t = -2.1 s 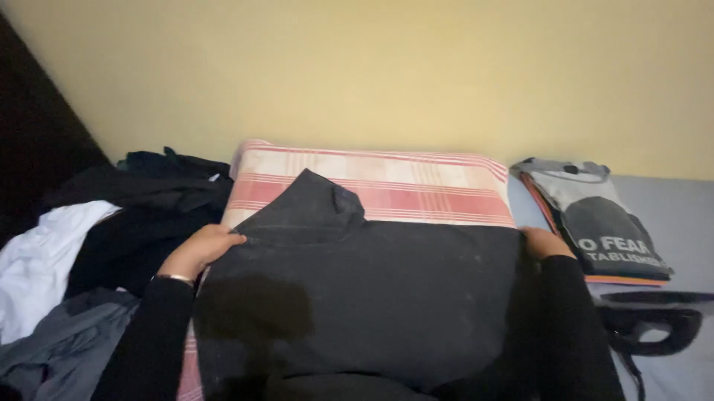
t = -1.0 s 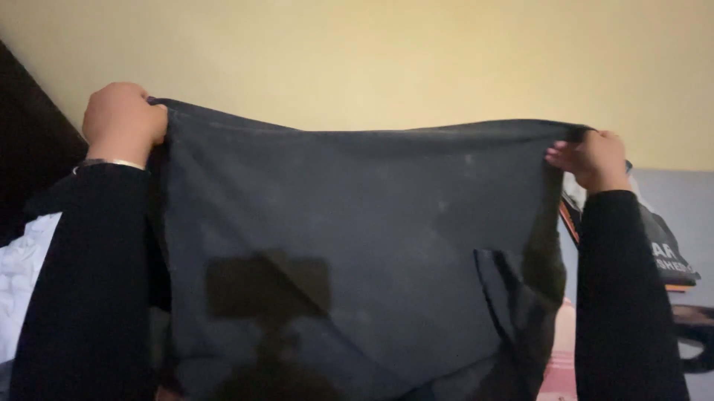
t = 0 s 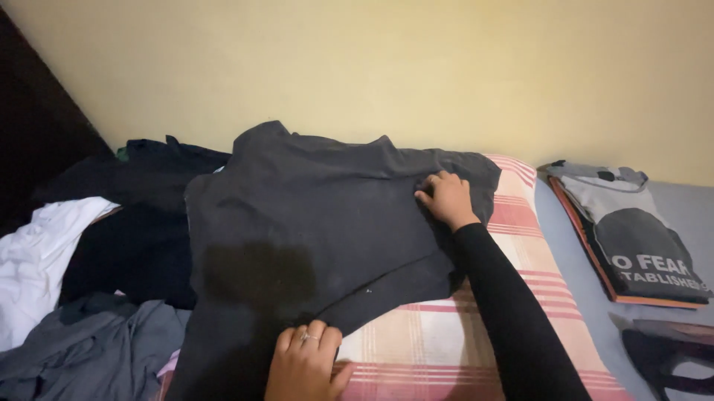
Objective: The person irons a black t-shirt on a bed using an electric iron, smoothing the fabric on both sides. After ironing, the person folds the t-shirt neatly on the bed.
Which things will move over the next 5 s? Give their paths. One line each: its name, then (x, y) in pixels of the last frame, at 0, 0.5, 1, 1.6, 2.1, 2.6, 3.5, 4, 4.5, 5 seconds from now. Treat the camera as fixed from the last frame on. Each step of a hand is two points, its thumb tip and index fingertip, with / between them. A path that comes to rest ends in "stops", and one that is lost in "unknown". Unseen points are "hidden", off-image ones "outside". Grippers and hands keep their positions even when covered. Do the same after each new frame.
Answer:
black t-shirt: (324, 234) (347, 245) (352, 247) (343, 258) (351, 261) (355, 264) (357, 265) (354, 252) (349, 259) (353, 249)
left hand: (354, 369)/(333, 347) (196, 335)/(176, 332) (170, 324)/(170, 311) (93, 317)/(69, 324) (265, 393)/(254, 373) (249, 392)/(251, 379) (165, 290)/(156, 297) (154, 294)/(137, 298) (162, 270)/(144, 265) (224, 187)/(211, 188)
right hand: (417, 193)/(425, 187) (591, 238)/(599, 247) (592, 271)/(590, 273) (585, 329)/(588, 330) (576, 334)/(579, 346) (588, 356)/(587, 368) (559, 298)/(557, 308) (537, 274)/(542, 282) (523, 241)/(526, 248) (499, 213)/(507, 218)

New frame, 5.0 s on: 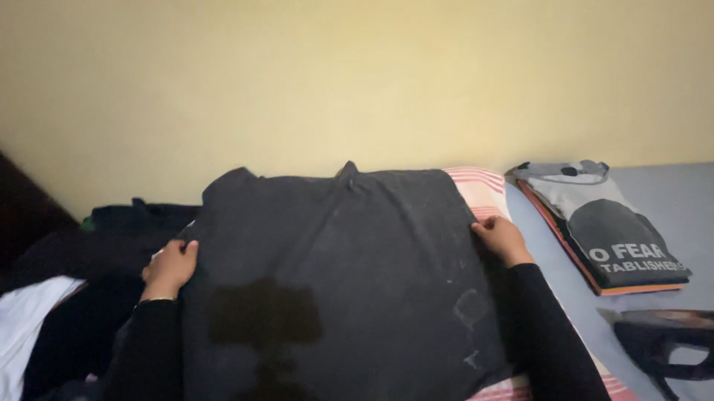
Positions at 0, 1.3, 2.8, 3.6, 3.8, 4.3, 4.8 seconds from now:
black t-shirt: (335, 284) (323, 266) (340, 252) (330, 268) (334, 270) (340, 271) (343, 274)
left hand: (194, 241)/(182, 243) (194, 198)/(207, 218) (208, 316)/(193, 317) (235, 383)/(234, 365) (234, 379)/(246, 355) (223, 394)/(244, 370) outside/(235, 391)
right hand: (473, 225)/(482, 228) (456, 178)/(458, 189) (545, 259)/(540, 265) (535, 321)/(539, 335) (542, 319)/(552, 336) (554, 325)/(569, 330) (571, 346)/(580, 350)

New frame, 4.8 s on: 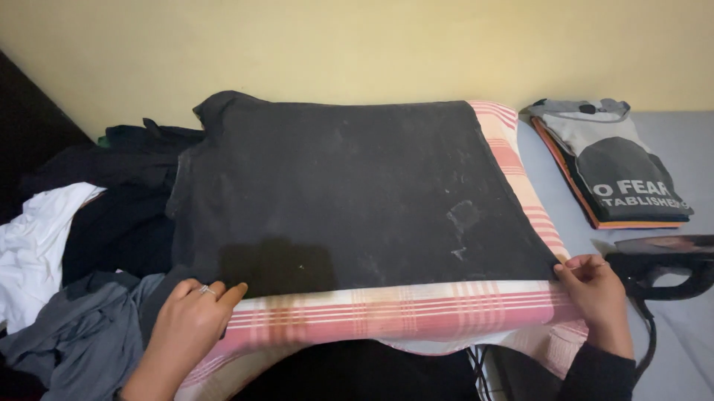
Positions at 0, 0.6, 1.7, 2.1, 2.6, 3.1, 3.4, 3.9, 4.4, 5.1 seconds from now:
black and chrome electric iron: (664, 266) (664, 266) (466, 248) (404, 268) (459, 261) (483, 259) (483, 258) (482, 258) (509, 254) (434, 263)
left hand: (222, 307)/(241, 286) (252, 310)/(243, 292) (260, 307)/(260, 296) (259, 305)/(260, 297) (336, 314)/(337, 274) (357, 313)/(348, 270) (358, 312)/(349, 269) (357, 311)/(350, 270) (335, 310)/(323, 269) (267, 301)/(231, 277)
right hand: (560, 268)/(568, 271) (621, 276)/(652, 288) (475, 234)/(499, 231) (388, 257)/(423, 247) (449, 243)/(492, 247) (492, 215)/(513, 230) (486, 219)/(501, 223) (488, 222)/(496, 224) (519, 216)/(529, 226) (425, 250)/(455, 241)

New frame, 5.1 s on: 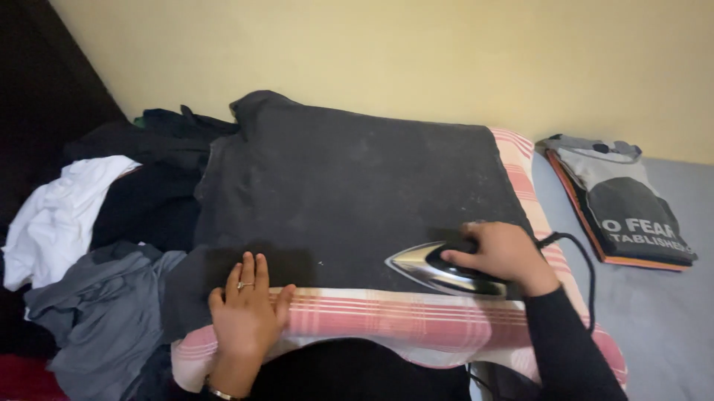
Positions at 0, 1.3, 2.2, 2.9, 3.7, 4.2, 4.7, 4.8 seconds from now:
black and chrome electric iron: (448, 270) (446, 246) (437, 240) (329, 220) (468, 208) (518, 222) (423, 230) (399, 231)
left hand: (288, 285)/(258, 257) (338, 258)/(324, 230) (320, 241)/(300, 214) (307, 223)/(278, 198) (312, 229)/(292, 204) (313, 230)/(291, 203) (303, 220)/(281, 199) (292, 214)/(273, 196)
right hand: (443, 255)/(471, 250) (441, 228)/(466, 223) (431, 218)/(455, 212) (311, 198)/(339, 189) (465, 181)/(490, 186) (520, 192)/(545, 204) (415, 210)/(435, 203) (393, 212)/(412, 203)

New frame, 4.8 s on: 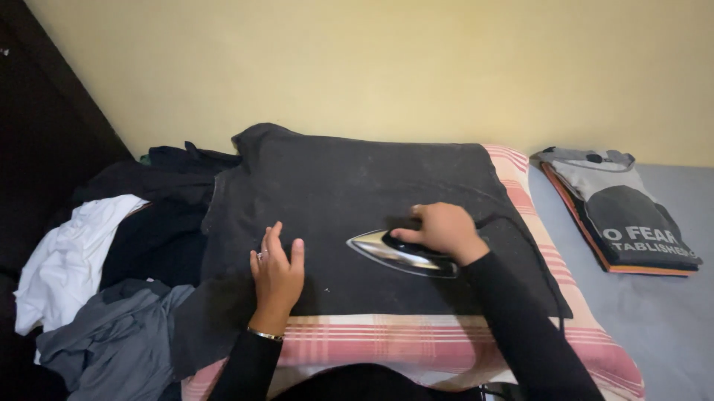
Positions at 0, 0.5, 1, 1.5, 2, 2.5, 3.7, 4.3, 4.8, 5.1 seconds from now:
black and chrome electric iron: (404, 252) (328, 274) (395, 269) (518, 274) (467, 292) (344, 299) (545, 285) (414, 249) (334, 226) (329, 191)
left hand: (299, 240)/(280, 224) (246, 244)/(242, 225) (317, 250)/(305, 228) (331, 268)/(313, 245) (301, 266)/(281, 246) (237, 258)/(246, 240) (345, 269)/(319, 243) (303, 212)/(284, 198) (278, 198)/(254, 188) (301, 206)/(281, 190)
right hand: (396, 234)/(414, 224) (310, 261)/(329, 243) (384, 248)/(407, 238) (513, 249)/(537, 246) (463, 281)/(486, 274) (337, 293)/(358, 275) (544, 260)/(567, 263) (406, 229)/(428, 223) (321, 207)/(348, 199) (313, 170)/(342, 167)

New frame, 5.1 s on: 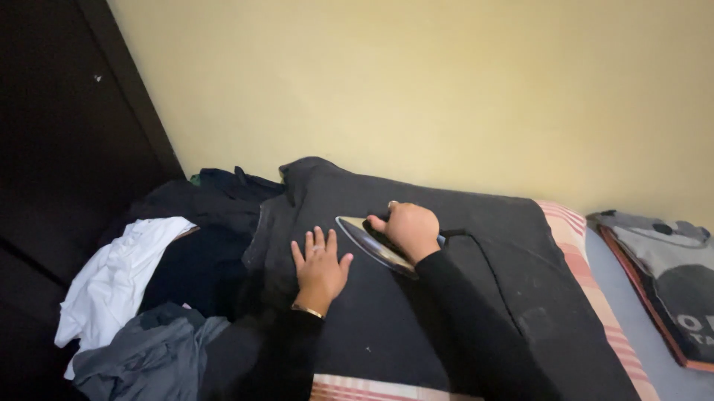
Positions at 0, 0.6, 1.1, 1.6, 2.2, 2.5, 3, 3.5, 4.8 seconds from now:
black and chrome electric iron: (380, 242) (388, 224) (431, 357) (467, 273) (483, 236) (477, 292) (504, 355) (546, 258) (575, 398)
left hand: (350, 254)/(330, 233) (350, 252)/(333, 232) (351, 250)/(332, 232) (364, 260)/(348, 237) (362, 260)/(348, 237) (363, 261)/(349, 237) (394, 293)/(385, 259) (415, 308)/(407, 273) (390, 282)/(380, 256)
right hand: (368, 219)/(396, 217) (379, 198)/(401, 202) (423, 345)/(441, 327) (463, 252)/(490, 256) (479, 208)/(500, 216) (475, 271)/(496, 271) (495, 336)/(530, 343) (544, 229)/(567, 247) (569, 375)/(605, 390)

